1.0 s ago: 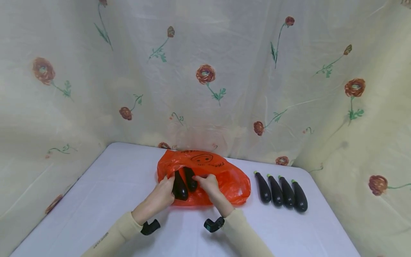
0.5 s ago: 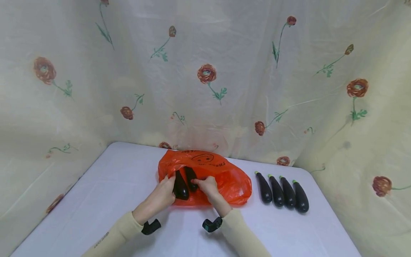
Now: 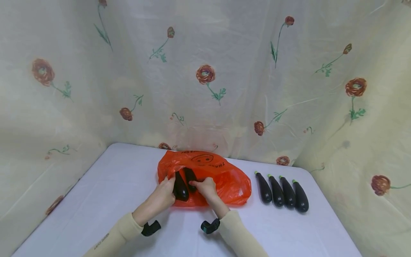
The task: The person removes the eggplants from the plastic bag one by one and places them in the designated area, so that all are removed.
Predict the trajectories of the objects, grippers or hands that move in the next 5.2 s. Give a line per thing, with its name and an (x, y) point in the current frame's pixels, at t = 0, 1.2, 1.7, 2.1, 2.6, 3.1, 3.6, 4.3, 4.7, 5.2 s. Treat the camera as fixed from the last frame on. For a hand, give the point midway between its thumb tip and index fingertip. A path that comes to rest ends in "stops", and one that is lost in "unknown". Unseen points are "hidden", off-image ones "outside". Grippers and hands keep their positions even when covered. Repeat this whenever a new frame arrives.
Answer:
dark purple eggplant: (190, 178) (190, 181) (194, 184) (197, 186) (202, 189) (208, 192) (213, 197) (223, 202) (238, 202) (248, 204)
right hand: (199, 178) (201, 183) (204, 186) (207, 187) (213, 191) (218, 194) (224, 199) (235, 204) (248, 206) (259, 208)

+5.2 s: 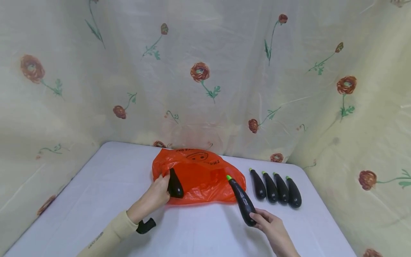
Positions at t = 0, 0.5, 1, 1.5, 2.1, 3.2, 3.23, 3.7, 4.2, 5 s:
dark purple eggplant: (243, 201) (256, 205) (265, 213) (266, 217) (264, 220) stops
right hand: (253, 205) (267, 210) (274, 218) (274, 220) (274, 224) (273, 225) (274, 225) (279, 216) (267, 202) (235, 184)

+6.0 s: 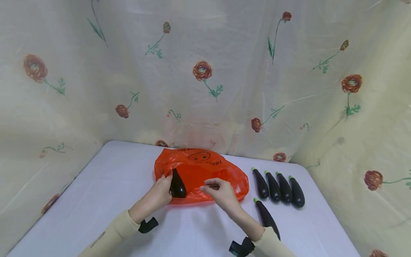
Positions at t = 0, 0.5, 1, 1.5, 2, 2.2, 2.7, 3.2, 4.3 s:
dark purple eggplant: (177, 183) (177, 183) (177, 183) (177, 184) (177, 184) (177, 184) (177, 184) (180, 182) (194, 189)
right hand: (208, 181) (197, 180) (193, 180) (189, 180) (187, 182) (186, 182) (187, 182) (190, 182) (204, 190)

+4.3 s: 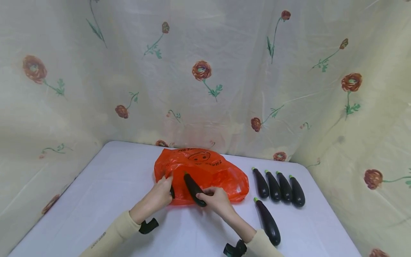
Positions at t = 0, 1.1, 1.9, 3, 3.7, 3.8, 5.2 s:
dark purple eggplant: (194, 189) (213, 201) (239, 204) (280, 212) (284, 219) (285, 222) (286, 228)
right hand: (204, 190) (222, 201) (248, 204) (286, 212) (291, 221) (291, 222) (292, 225)

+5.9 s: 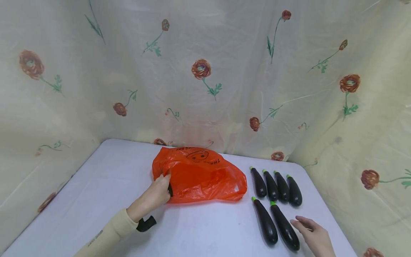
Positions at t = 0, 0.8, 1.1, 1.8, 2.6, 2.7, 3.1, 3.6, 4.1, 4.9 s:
right hand: (293, 211) (258, 189) (245, 185) (215, 182) (192, 179) (190, 179) (185, 180) (176, 183) stops

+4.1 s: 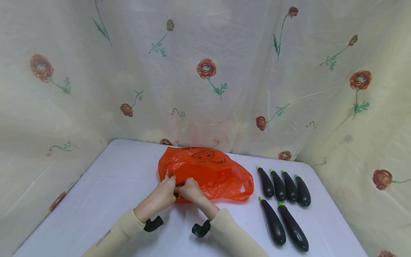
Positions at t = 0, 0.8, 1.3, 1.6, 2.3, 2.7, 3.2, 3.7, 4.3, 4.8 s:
dark purple eggplant: (177, 188) (177, 187) (180, 183) (181, 183) (182, 183) (184, 182) (191, 184) (203, 187) (214, 190) (227, 195)
right hand: (180, 184) (180, 184) (187, 184) (189, 184) (191, 183) (194, 183) (201, 184) (213, 189) (224, 192) (236, 196)

